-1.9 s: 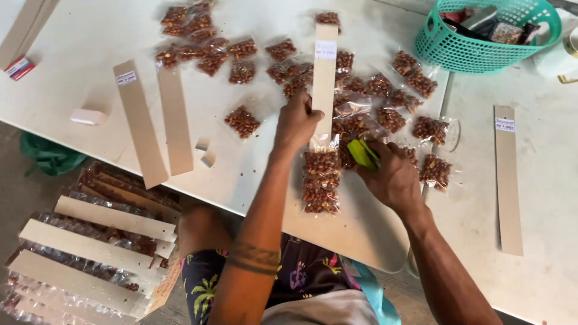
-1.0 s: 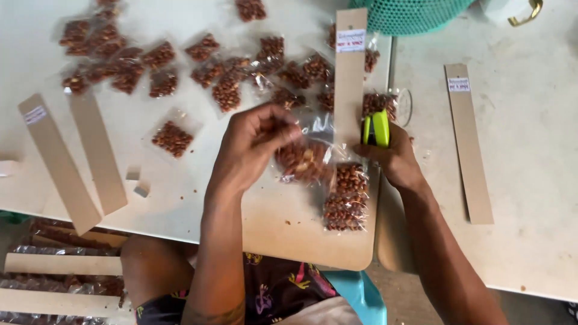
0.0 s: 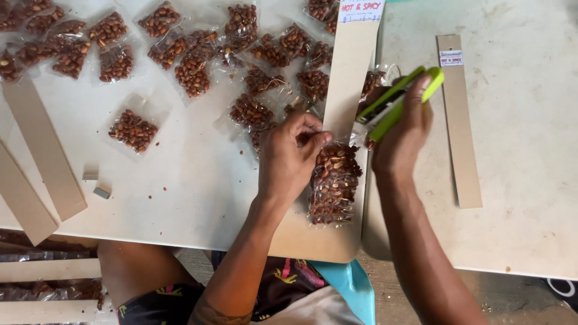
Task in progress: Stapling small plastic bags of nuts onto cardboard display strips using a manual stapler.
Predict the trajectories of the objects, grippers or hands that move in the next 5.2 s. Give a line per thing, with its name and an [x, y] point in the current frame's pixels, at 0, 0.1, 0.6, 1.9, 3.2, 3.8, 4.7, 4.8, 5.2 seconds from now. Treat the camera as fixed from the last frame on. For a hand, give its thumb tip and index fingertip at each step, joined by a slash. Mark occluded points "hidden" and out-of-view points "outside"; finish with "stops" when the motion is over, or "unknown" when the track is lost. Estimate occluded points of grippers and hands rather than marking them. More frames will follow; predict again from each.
lime green stapler: [402, 102] [390, 103] [361, 96] [375, 90] [370, 77] [368, 83] [365, 86] stops
labelled cardboard display strip: [343, 104] [344, 105] [331, 98] [337, 89] [336, 92] [335, 92] [334, 99] stops
small bag of nuts: hidden hidden hidden hidden [267, 148] [257, 119] [257, 119] [257, 119] [261, 113]
small bag of nuts: hidden hidden hidden hidden [235, 122] [236, 144] stops
left hand: [330, 134]/[321, 132] [330, 138]/[323, 135] [297, 104]/[290, 87] [324, 105]/[320, 93] [265, 161]/[239, 121] [232, 164]/[239, 161] [242, 102]/[246, 99] [238, 99]/[244, 98] [249, 99]/[253, 98]
right hand: [424, 81]/[390, 89] [421, 77]/[383, 85] [323, 108]/[338, 101] [334, 100]/[353, 83] [331, 96]/[346, 80] [335, 99]/[345, 88] [334, 95]/[342, 92] [335, 95]/[343, 92] [341, 92]/[348, 91]

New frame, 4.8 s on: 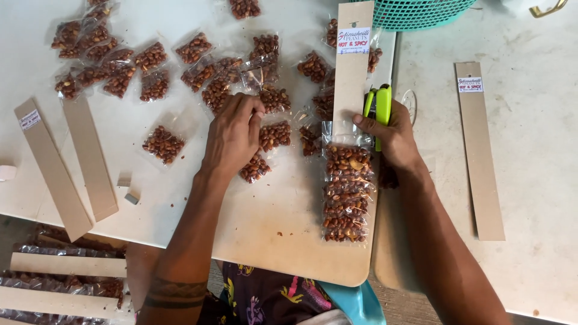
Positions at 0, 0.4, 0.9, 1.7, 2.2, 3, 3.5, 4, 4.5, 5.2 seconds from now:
lime green stapler: [378, 108] [379, 109] [382, 105] [397, 85] [377, 81] [386, 89] [398, 89] [376, 75] [380, 82] [385, 81]
labelled cardboard display strip: [349, 120] [348, 122] [350, 117] [360, 116] [352, 121] [350, 120] [351, 119] [355, 120] [353, 135] [354, 134]
small bag of nuts: [275, 135] [278, 132] [347, 137] [355, 143] [352, 142] hidden hidden hidden hidden hidden
small bag of nuts: [254, 168] [254, 168] [254, 168] [254, 168] [254, 168] [254, 168] [254, 168] [254, 168] [247, 169] [321, 205]
small bag of nuts: [275, 99] [275, 99] [275, 99] [275, 99] [282, 105] [350, 128] [350, 130] [351, 140] [352, 138] [356, 138]
left hand: [259, 118]/[264, 116] [267, 118]/[270, 118] [346, 117]/[331, 102] [348, 125]/[345, 121] [300, 97]/[287, 86] [339, 108]/[331, 95] [342, 112]/[338, 103] [347, 120]/[345, 113] [244, 176]/[237, 157] [298, 201]/[297, 205]
right hand: [350, 117]/[359, 114] [357, 114]/[364, 113] [355, 109]/[364, 109] [414, 55]/[382, 73] [340, 94]/[349, 77] [350, 102]/[362, 86] [401, 69]/[387, 75] [389, 39]/[355, 59] [350, 103]/[363, 93] [365, 86]/[373, 86]

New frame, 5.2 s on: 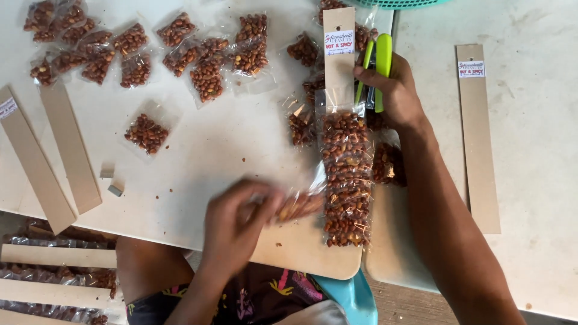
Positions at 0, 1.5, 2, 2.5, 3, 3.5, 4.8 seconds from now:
lime green stapler: [377, 68] [372, 55] [383, 57] [382, 53] [379, 56] [376, 56] hidden
labelled cardboard display strip: [344, 125] [352, 126] [353, 134] [355, 141] [350, 143] [348, 141] [261, 153]
small bag of nuts: [298, 204] [351, 118] [351, 115] hidden hidden hidden hidden
small bag of nuts: [250, 59] [250, 59] [254, 67] [355, 95] [348, 105] [344, 107] hidden
left hand: [280, 196]/[281, 200] [345, 98]/[340, 92] [256, 71]/[244, 60] [341, 122]/[344, 118] [332, 92]/[327, 79] [329, 86]/[325, 78] [227, 132]/[224, 134]
right hand: [356, 73]/[364, 73] [375, 14]/[349, 35] [350, 75]/[354, 63] [353, 71]/[362, 61] [346, 78]/[350, 62] [342, 81]/[349, 61] unknown

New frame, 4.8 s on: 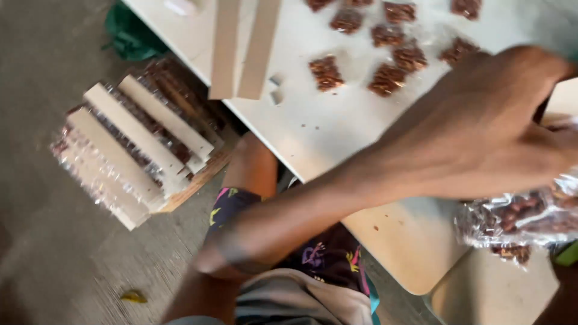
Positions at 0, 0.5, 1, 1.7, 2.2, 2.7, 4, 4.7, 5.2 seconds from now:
lime green stapler: hidden [331, 271] [281, 262] [269, 248] [406, 260] [557, 274] [559, 302] outside [463, 255]
labelled cardboard display strip: [546, 167] [30, 76] [88, 148] [106, 154] hidden hidden hidden hidden hidden
labelled cardboard display strip: outside outside outside outside outside outside [547, 254] [563, 259] [495, 178]
small bag of nuts: hidden hidden hidden hidden hidden hidden [398, 194] [382, 272] [398, 250]
left hand: [528, 135]/[508, 133] outside [120, 181]/[130, 167] [113, 117]/[78, 103] outside [383, 25]/outside [389, 190]/[405, 173] [391, 259]/[396, 258] [414, 240]/[409, 232]

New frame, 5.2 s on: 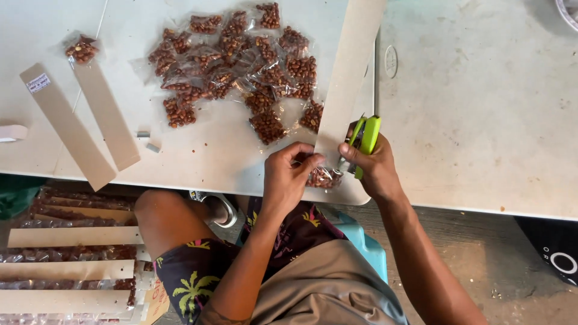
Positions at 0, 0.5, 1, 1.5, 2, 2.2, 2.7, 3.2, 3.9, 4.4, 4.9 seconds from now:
lime green stapler: [363, 143] [363, 142] [360, 137] [360, 133] [357, 120] [350, 112] [350, 116] [353, 111] [357, 91] [352, 89] [345, 95]
labelled cardboard display strip: [348, 77] [346, 83] [328, 88] [356, 85] [338, 77] [322, 78] [322, 83] [318, 92] [359, 75] [339, 69] [328, 77]
small bag of nuts: [323, 175] [322, 177] [319, 175] [326, 168] [321, 164] [322, 159] hidden hidden hidden hidden hidden
small bag of nuts: [267, 126] [267, 126] [267, 126] [267, 126] [268, 121] [274, 158] [319, 163] [322, 167] [337, 157] [334, 152] [328, 157]
left hand: [324, 159]/[319, 157] [319, 163]/[314, 160] [312, 160]/[307, 161] [320, 156]/[319, 160] [305, 140]/[292, 121] [304, 190]/[289, 160] [307, 125]/[309, 119] [315, 121]/[307, 119] [323, 123]/[325, 122] [287, 102]/[279, 71] [261, 105]/[259, 96]
right hand: [333, 146]/[346, 136] [331, 158]/[347, 144] [330, 151]/[346, 138] [380, 111]/[353, 118] [329, 136]/[341, 124] [323, 130]/[335, 117] [336, 112]/[337, 109] [324, 118]/[337, 109] [365, 66]/[355, 91] [326, 112]/[335, 99] [322, 107]/[331, 98]

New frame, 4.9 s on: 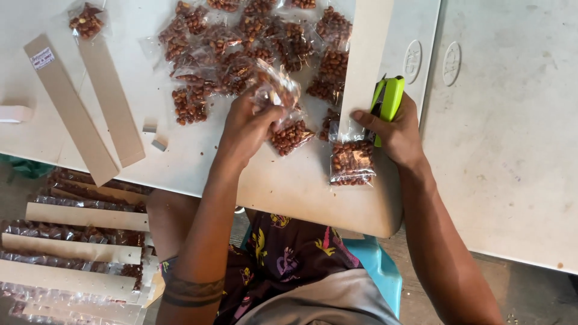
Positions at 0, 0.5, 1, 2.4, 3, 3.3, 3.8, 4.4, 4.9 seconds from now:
lime green stapler: [387, 104] [386, 104] [386, 102] [393, 102] [396, 85] [368, 85] [361, 93] stops
labelled cardboard display strip: [366, 63] [364, 63] [364, 61] [354, 65] [383, 55] [341, 66] [330, 69] [325, 73] [322, 77]
small bag of nuts: [271, 93] [251, 123] [228, 139] [352, 142] [360, 147] [338, 151] [332, 154] hidden hidden
small bag of nuts: [291, 137] [291, 137] [291, 137] [291, 137] [291, 137] [291, 137] [292, 138] [334, 128] [327, 135]
left hand: [283, 112]/[282, 99] [233, 130]/[268, 113] [220, 137]/[220, 139] [345, 119]/[339, 113] [354, 123]/[351, 125] [275, 129]/[249, 118] [265, 141]/[264, 137] [316, 112]/[310, 105] [320, 117]/[312, 113]
right hand: [356, 116]/[369, 105] [358, 117]/[370, 109] [359, 117]/[369, 107] [360, 112]/[378, 96] [412, 51]/[392, 83] [339, 111]/[350, 99] [336, 112]/[343, 98] [333, 111]/[346, 101] [329, 119]/[338, 100]

